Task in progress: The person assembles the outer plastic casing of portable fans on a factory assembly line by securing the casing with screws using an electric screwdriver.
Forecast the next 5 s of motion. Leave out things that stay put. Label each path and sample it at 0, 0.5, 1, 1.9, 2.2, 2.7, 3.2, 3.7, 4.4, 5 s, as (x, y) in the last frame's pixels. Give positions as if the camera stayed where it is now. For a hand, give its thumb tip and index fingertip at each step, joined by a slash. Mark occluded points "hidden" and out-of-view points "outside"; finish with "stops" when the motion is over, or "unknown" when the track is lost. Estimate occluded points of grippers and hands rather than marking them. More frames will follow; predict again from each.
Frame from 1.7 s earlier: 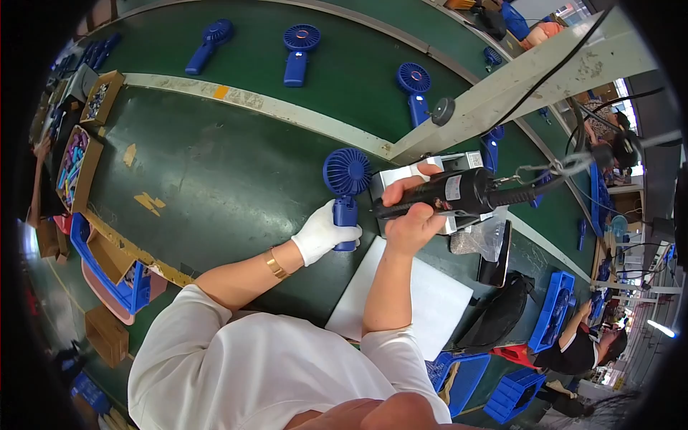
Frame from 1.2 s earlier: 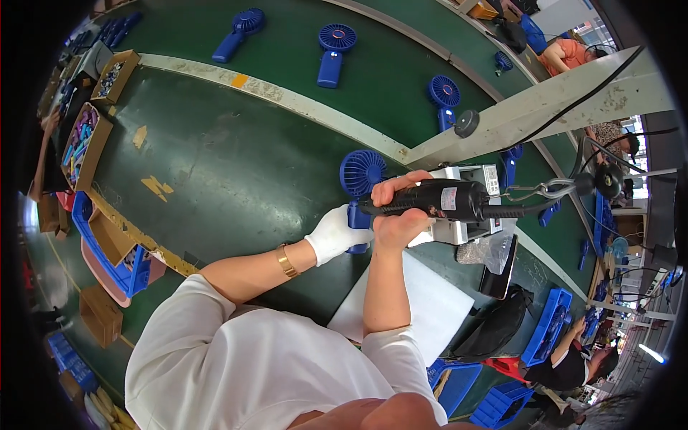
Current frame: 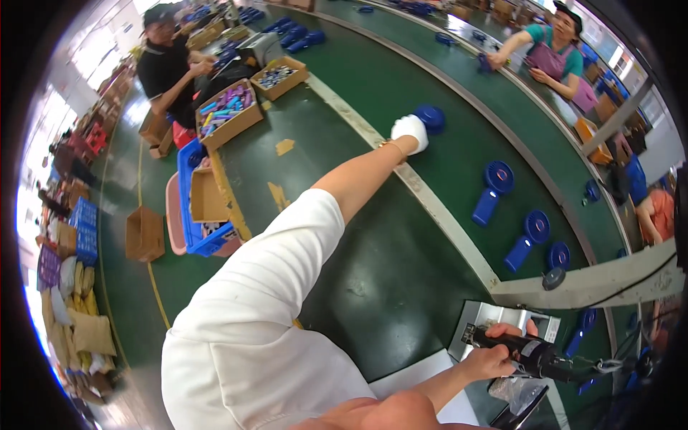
black electric screwdriver: (521, 350) (500, 338) (506, 331) (480, 321) (488, 322) (522, 346) (503, 331) (489, 325) (526, 321) (526, 321)
blue handheld fan: (423, 124) (366, 302) (392, 315) (442, 309) (446, 314) (444, 315) (441, 310) (444, 315) (534, 234) (534, 234)
left hand: (419, 136)/(414, 131) (438, 302)/(436, 292) (438, 324)/(441, 316) (434, 317)/(436, 311) (437, 318)/(438, 313) (434, 340)/(438, 320) (433, 339)/(432, 328) (434, 336)/(433, 325) (458, 278)/(469, 251) (442, 308)/(456, 292)
right hand: (507, 349)/(533, 322) (527, 336)/(518, 327) (506, 338)/(518, 309) (438, 323)/(469, 295) (454, 324)/(479, 297) (509, 336)/(525, 317) (490, 345)/(501, 297) (465, 333)/(482, 295) (509, 332)/(542, 325) outside

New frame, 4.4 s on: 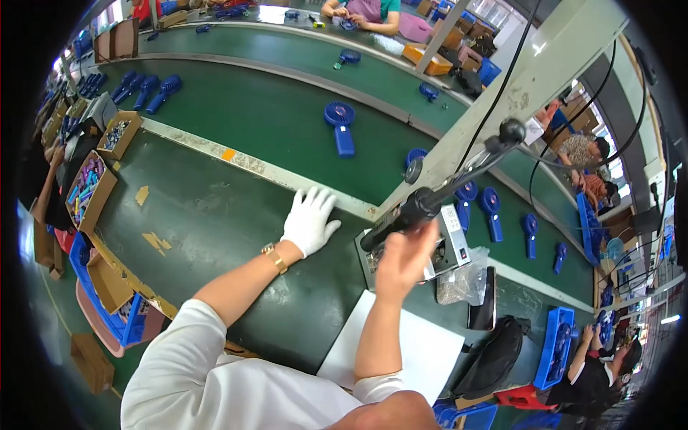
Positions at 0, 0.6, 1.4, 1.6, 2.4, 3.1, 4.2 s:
left hand: (338, 224)/(334, 196) (339, 257)/(342, 237) (337, 256)/(340, 236) (337, 256)/(341, 236) (336, 257)/(339, 238) (337, 257)/(340, 238) (337, 261)/(340, 244)
right hand: (396, 236)/(430, 213) (466, 403)/(468, 412) (374, 392)/(366, 389) (387, 382)/(381, 386) (388, 384)/(376, 383) (442, 388)/(454, 359) (440, 257)/(472, 225)

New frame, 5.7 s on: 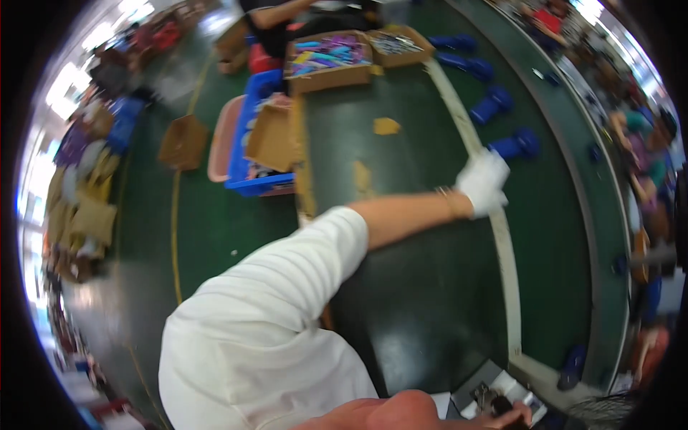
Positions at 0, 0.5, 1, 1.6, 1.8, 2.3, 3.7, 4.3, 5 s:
black electric screwdriver: (507, 414) outside outside (517, 417) (517, 411) (514, 410) (512, 413) (501, 396) (519, 426)
blue handheld fan: (512, 146) (523, 162) (502, 354) (494, 372) (496, 373) (498, 375) (497, 375) (498, 377) (582, 352)
blue handheld fan: (491, 105) (491, 105) (491, 105) (491, 105) (491, 105) (491, 105) (491, 105) (491, 105) (543, 224)
left hand: (499, 191)/(498, 172) (519, 177)/(510, 168) (466, 342)/(467, 337) (454, 362)/(456, 355) (454, 360)/(457, 354) (455, 360)/(457, 353) (444, 375)/(444, 364) (446, 370)/(450, 361) (519, 223)/(515, 200)
right hand: (501, 417)/(513, 416) (507, 408)/outside outside (509, 399)/(524, 390) (507, 397)/(522, 383) (502, 390)/(521, 380) (502, 393)/(520, 382) (490, 367)/(509, 370) (511, 409)/(535, 402)

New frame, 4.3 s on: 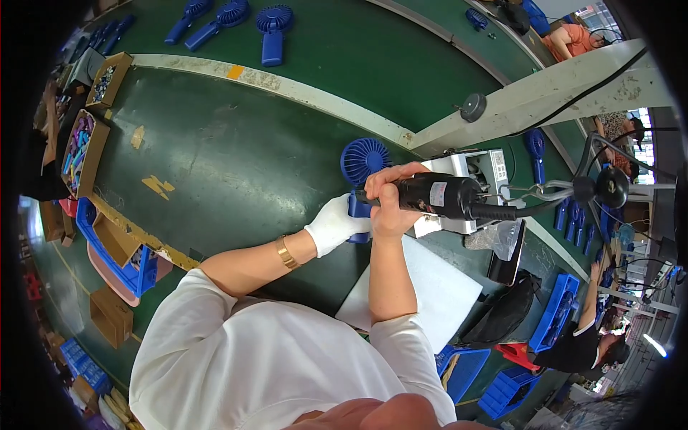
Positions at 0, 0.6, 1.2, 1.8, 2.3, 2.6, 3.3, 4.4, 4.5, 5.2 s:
black electric screwdriver: (428, 195) (482, 205) (469, 198) (406, 194) (494, 224) (477, 204) (431, 197) (494, 200) (494, 200) (489, 216)
blue handheld fan: (362, 189) (491, 94) stops
blue handheld fan: (273, 33) (298, 38) (370, 182) (376, 186) (375, 188) (371, 187) (365, 186) (464, 77) stops
blue handheld fan: (219, 24) (219, 24) (219, 24) (219, 24) (219, 24) (219, 24) (219, 24) (219, 24) (219, 24) (342, 54)
left hand: (372, 221)/(370, 210) (301, 59)/(284, 50) (369, 207)/(368, 199) (363, 204)/(364, 195) (369, 209)/(366, 199) (374, 223)/(369, 204) (374, 217)/(368, 206) (414, 232)/(418, 174) (411, 233)/(417, 174) (341, 76)/(332, 57)
right hand: (380, 182)/(406, 165) (448, 197)/(479, 164) (462, 224)/(449, 161) (363, 220)/(386, 164) (466, 233)/(480, 182) (460, 218)/(461, 169) (416, 224)/(413, 164) (481, 216)/(473, 184) (478, 214)/(472, 183) (470, 234)/(494, 173)

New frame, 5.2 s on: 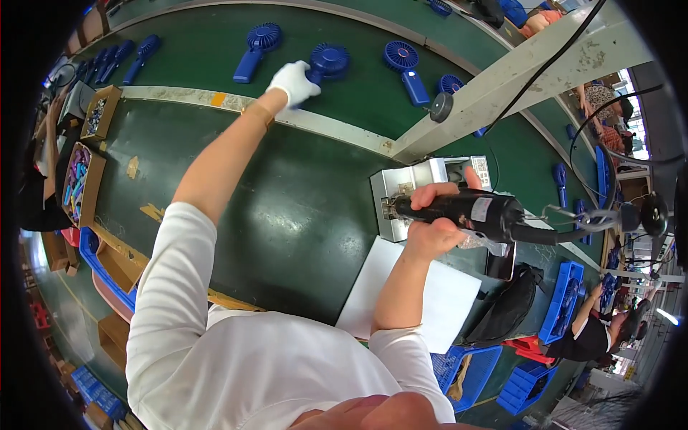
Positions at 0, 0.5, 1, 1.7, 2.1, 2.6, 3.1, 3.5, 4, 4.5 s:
black electric screwdriver: (468, 211) (455, 206) (429, 187) (455, 223) (447, 204) (428, 202) (402, 197) (465, 223) (447, 205) (443, 193)
blue handheld fan: (315, 72) (346, 204) (339, 199) (320, 213) (334, 205) (344, 205) (342, 200) (360, 121) (415, 89) (415, 89)
blue handheld fan: (257, 51) (257, 51) (257, 51) (257, 51) (257, 51) (257, 51) (257, 51) (257, 51) (344, 92) (336, 202)
left hand: (320, 92)/(310, 74) (356, 220)/(356, 213) (353, 214)/(354, 208) (361, 217)/(359, 212) (366, 231)/(358, 213) (366, 233)/(359, 226) (362, 229)/(356, 218) (384, 150)/(369, 127) (366, 117)/(351, 100) (354, 216)/(352, 209)
right hand: (448, 230)/(471, 169) (442, 228)/(439, 172) (423, 217)/(406, 159) (433, 242)/(447, 180) (428, 222)/(433, 169) (420, 230)/(405, 165) (394, 225)/(385, 167) (446, 239)/(462, 187) (426, 224)/(449, 165) (443, 226)/(422, 161)

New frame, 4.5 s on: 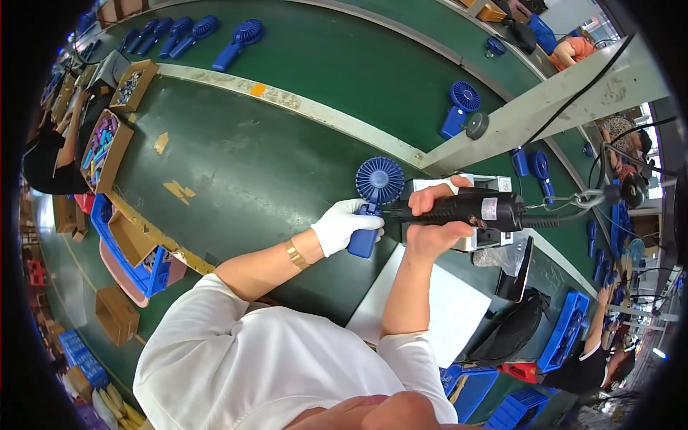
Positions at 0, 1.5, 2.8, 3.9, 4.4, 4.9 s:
black electric screwdriver: (471, 209) (471, 218) (478, 225) (467, 210) (410, 217) (477, 233)
blue handheld fan: (373, 204) (379, 203) (462, 110) stops
blue handheld fan: (239, 44) (239, 44) (239, 44) (376, 201) stops
left hand: (379, 222)/(377, 215) (385, 236)/(381, 218) (371, 107)/(354, 81) (379, 220)/(378, 213) (370, 216)/(372, 207) (377, 224)/(375, 214)
right hand: (469, 239)/(453, 176) (459, 239)/(461, 183) (467, 241)/(482, 191) (468, 240)/(448, 176) (369, 237)/(383, 187) (445, 252)/(462, 193)

